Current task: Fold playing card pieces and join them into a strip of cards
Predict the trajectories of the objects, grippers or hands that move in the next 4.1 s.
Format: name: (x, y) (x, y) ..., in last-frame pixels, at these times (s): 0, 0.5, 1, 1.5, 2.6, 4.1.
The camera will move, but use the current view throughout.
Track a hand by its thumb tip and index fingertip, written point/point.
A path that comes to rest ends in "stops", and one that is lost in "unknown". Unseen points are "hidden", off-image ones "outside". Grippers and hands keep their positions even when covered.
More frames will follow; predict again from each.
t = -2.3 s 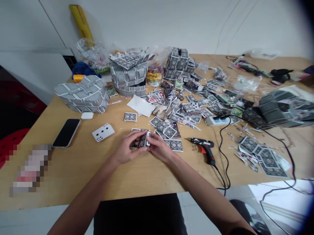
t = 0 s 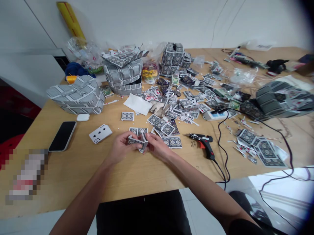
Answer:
folded playing card pieces: (139, 142) (139, 142) (139, 141) (140, 136) (141, 132) (141, 131)
left hand: (142, 145)/(136, 142) (145, 148)/(137, 146) (146, 147)/(140, 142) (144, 140)/(134, 129) (137, 136)/(133, 131) (141, 139)/(137, 133)
right hand: (146, 135)/(138, 140) (144, 136)/(140, 141) (144, 137)/(139, 139) (145, 135)/(142, 136) (146, 132)/(144, 135) (146, 133)/(144, 134)

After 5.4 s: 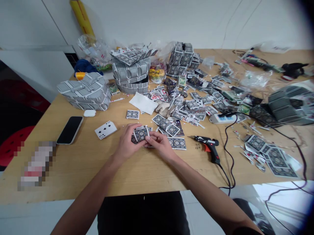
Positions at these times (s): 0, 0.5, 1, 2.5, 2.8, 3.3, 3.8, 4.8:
folded playing card pieces: (141, 134) (141, 133) (140, 132) (142, 133) (143, 134) (145, 136) (145, 130) (146, 130)
left hand: (145, 138)/(141, 126) (142, 136)/(140, 130) (140, 133)/(141, 126) (142, 134)/(143, 131) (143, 135)/(144, 134) (145, 137)/(147, 135) (141, 133)/(143, 126) (143, 134)/(144, 129)
right hand: (146, 138)/(143, 136) (145, 138)/(143, 134) (144, 141)/(143, 134) (148, 134)/(147, 132) (148, 137)/(146, 130) (148, 137)/(146, 132) (150, 136)/(147, 130) (149, 137)/(149, 129)

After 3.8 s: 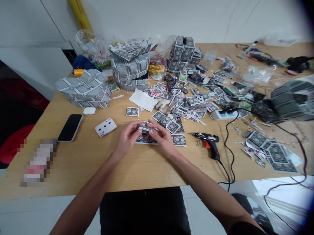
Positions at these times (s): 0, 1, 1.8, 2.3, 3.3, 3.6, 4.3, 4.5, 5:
left hand: (141, 130)/(143, 123) (143, 131)/(144, 126) (144, 131)/(144, 127) (144, 132)/(146, 126) (144, 131)/(144, 129) stops

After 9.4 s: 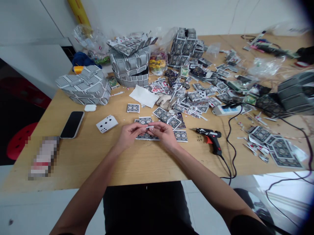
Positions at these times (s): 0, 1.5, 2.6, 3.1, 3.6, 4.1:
folded playing card pieces: (146, 125) (148, 122) (149, 127) (149, 129) stops
left hand: (146, 128)/(147, 128) (143, 127)/(145, 120) (145, 126)/(143, 124) (146, 128)/(144, 128) (146, 129)/(142, 130) (147, 127)/(142, 133)
right hand: (149, 129)/(148, 125) (148, 132)/(153, 119) (146, 132)/(148, 120) (146, 131)/(146, 124) stops

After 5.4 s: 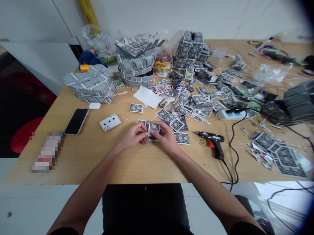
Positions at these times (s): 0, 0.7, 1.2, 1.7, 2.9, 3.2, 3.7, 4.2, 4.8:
left hand: (151, 133)/(145, 133) (152, 134)/(147, 134) (152, 134)/(145, 135) (151, 134)/(145, 135) (150, 133)/(149, 133) (151, 133)/(150, 129) stops
right hand: (150, 131)/(150, 124) (152, 129)/(151, 126) (151, 129)/(151, 126) (151, 130)/(150, 126) (152, 128)/(152, 126) (154, 126)/(156, 124) stops

